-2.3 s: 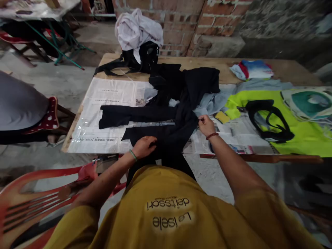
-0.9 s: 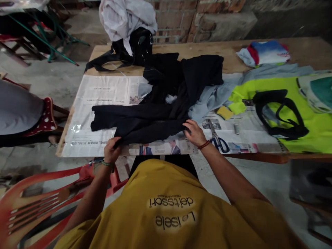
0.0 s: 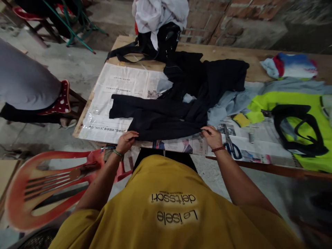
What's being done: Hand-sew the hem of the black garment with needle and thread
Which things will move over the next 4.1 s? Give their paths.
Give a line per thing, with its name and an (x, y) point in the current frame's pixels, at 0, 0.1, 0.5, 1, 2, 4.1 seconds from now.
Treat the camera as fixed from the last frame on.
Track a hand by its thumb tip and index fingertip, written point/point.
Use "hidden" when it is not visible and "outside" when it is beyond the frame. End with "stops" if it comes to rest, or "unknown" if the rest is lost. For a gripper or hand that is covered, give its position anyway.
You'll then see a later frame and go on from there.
black garment: (186, 109) (185, 109) (187, 108) (195, 112) stops
blue-handled scissors: (231, 145) (231, 145) (231, 145) (231, 145) (236, 134) (239, 137)
left hand: (134, 138)/(139, 137) (136, 138)/(139, 138) (133, 129)/(128, 134) stops
right hand: (202, 131)/(200, 130) (200, 132)/(199, 130) (196, 125)/(196, 128) (228, 133)/(226, 132) (233, 141)/(238, 137) (242, 123)/(245, 122)

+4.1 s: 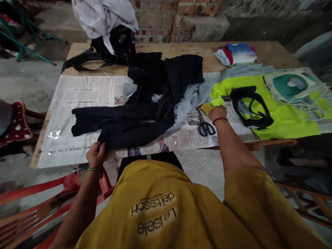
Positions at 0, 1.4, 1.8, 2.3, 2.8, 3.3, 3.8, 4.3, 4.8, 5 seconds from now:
sewing needle with thread: hidden (215, 119) (203, 126) (182, 139) (150, 158) (161, 147) (200, 126) (235, 136) (269, 153) (235, 141)
left hand: (103, 144)/(101, 146) (104, 144)/(102, 147) (88, 143)/(88, 139) (93, 145)/(94, 141) (149, 158)/(152, 157) (150, 151)/(164, 145) (151, 159)/(153, 159) (130, 155)/(132, 157) (120, 152)/(121, 153) (126, 150)/(128, 149)
right hand: (208, 112)/(211, 110) (219, 117)/(221, 115) (242, 115)/(246, 118) unknown

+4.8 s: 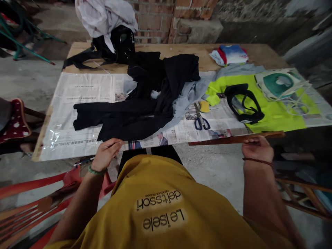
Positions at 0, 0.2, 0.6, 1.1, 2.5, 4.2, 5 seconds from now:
sewing needle with thread: (258, 137) (228, 127) (168, 129) (185, 115) (208, 112) (225, 121) (148, 138)
left hand: (122, 142)/(123, 144) (128, 140)/(130, 140) (165, 147)/(167, 137) (152, 134)/(153, 135) (134, 139)/(133, 144) (133, 135)/(135, 138) (147, 143)/(146, 143)
right hand: (255, 134)/(259, 139) (229, 127)/(230, 127) (171, 131)/(169, 130) (182, 118)/(183, 119) (214, 112)/(214, 110) (232, 121)/(233, 121) (148, 146)/(145, 144)

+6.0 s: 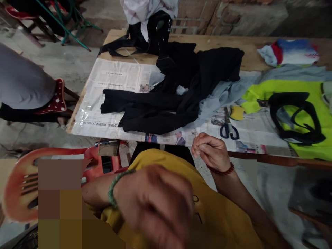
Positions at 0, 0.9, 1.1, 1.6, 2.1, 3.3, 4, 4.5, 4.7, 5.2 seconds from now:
sewing needle with thread: (196, 138) (181, 144) (181, 144) (171, 144) (170, 142) (181, 146) (182, 146) (189, 146) (186, 141) (173, 143)
right hand: (199, 146)/(196, 146) (183, 142)/(183, 145) (182, 143)/(182, 146) (172, 146)/(172, 149) (173, 143)/(173, 147) (184, 147)/(184, 151) (183, 148)/(185, 154) (191, 143)/(192, 148) (188, 140)/(189, 144) (175, 143)/(176, 148)

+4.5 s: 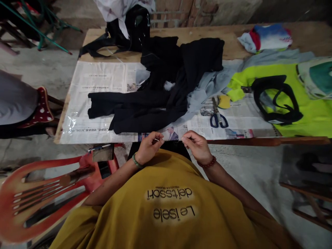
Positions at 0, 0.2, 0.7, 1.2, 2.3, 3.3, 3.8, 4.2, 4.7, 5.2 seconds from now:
sewing needle with thread: (180, 140) (176, 136) (164, 139) (160, 131) (160, 140) (181, 133) (276, 114) (211, 116) (177, 117) (179, 118)
left hand: (164, 140)/(163, 140) (166, 144)/(169, 145) (156, 131)/(155, 135) (154, 134)/(156, 135) (159, 136)/(152, 134) (154, 138)/(150, 133) (129, 143)/(127, 138) (145, 141)/(147, 138) (154, 119)/(156, 112) (150, 124)/(151, 125)
right hand: (181, 137)/(183, 141) (178, 134)/(180, 138) (166, 139)/(168, 143) (159, 139)/(161, 144) (161, 139)/(165, 143) (183, 131)/(181, 133) (275, 117)/(268, 113) unknown

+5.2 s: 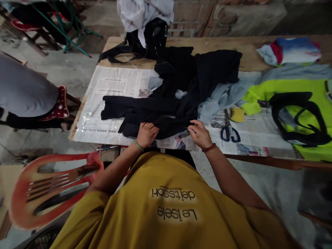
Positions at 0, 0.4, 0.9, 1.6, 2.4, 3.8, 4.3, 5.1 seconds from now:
sewing needle with thread: (188, 127) (188, 128) (188, 128) (189, 129) (187, 120) (190, 128) (187, 129) (184, 129)
left hand: (158, 130)/(159, 131) (158, 137)/(160, 139) (168, 126)/(172, 122) (176, 132)/(176, 133) (167, 123)/(170, 123) (183, 126)/(184, 126) stops
right hand: (189, 129)/(186, 129) (189, 130)/(185, 131) (189, 130)/(186, 131) (191, 132)/(187, 133) (187, 122)/(185, 124) (192, 129)/(189, 130) (188, 130)/(186, 130) (185, 130)/(183, 130)

